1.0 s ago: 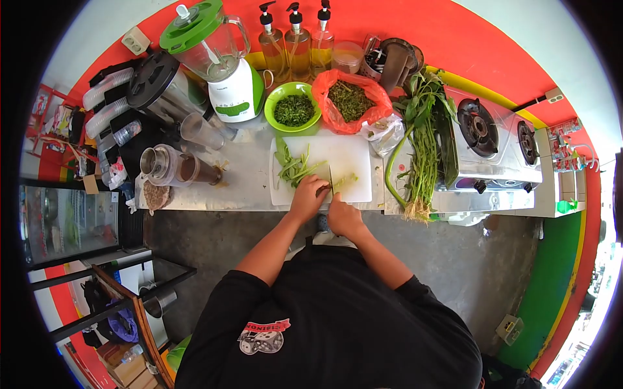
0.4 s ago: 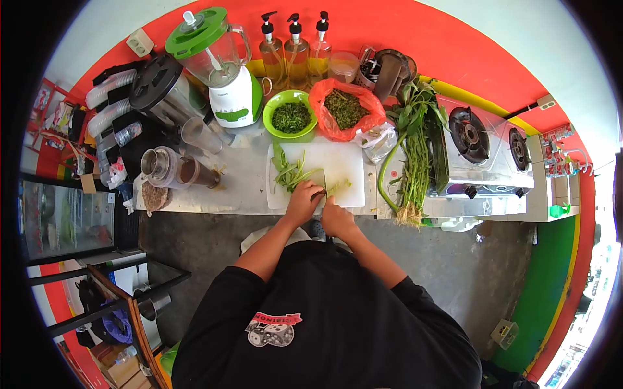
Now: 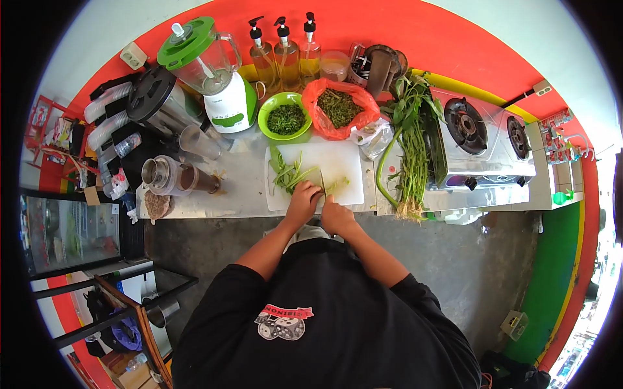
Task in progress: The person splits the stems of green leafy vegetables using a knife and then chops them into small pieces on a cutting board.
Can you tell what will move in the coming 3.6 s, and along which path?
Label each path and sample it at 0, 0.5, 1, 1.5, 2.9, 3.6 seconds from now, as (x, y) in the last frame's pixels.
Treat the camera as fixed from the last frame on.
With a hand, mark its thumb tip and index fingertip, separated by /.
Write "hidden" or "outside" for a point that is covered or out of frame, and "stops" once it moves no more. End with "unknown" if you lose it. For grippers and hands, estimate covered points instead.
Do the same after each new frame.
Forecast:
kitchen knife: (323, 186) (323, 187) (332, 181) (339, 182) (332, 197) (347, 192)
green vegetable stem piece: (315, 194) (315, 194) (311, 192) (308, 195) (289, 180) (323, 186)
left hand: (320, 192)/(321, 188) (321, 192)/(321, 188) (315, 191)/(315, 188) (314, 191)/(314, 188) (289, 181)/(287, 180) (324, 191)/(326, 189)
right hand: (328, 213)/(332, 202) (326, 215)/(331, 205) (332, 205)/(339, 196) (344, 205)/(347, 198) (339, 216)/(345, 208) (347, 209)/(354, 207)

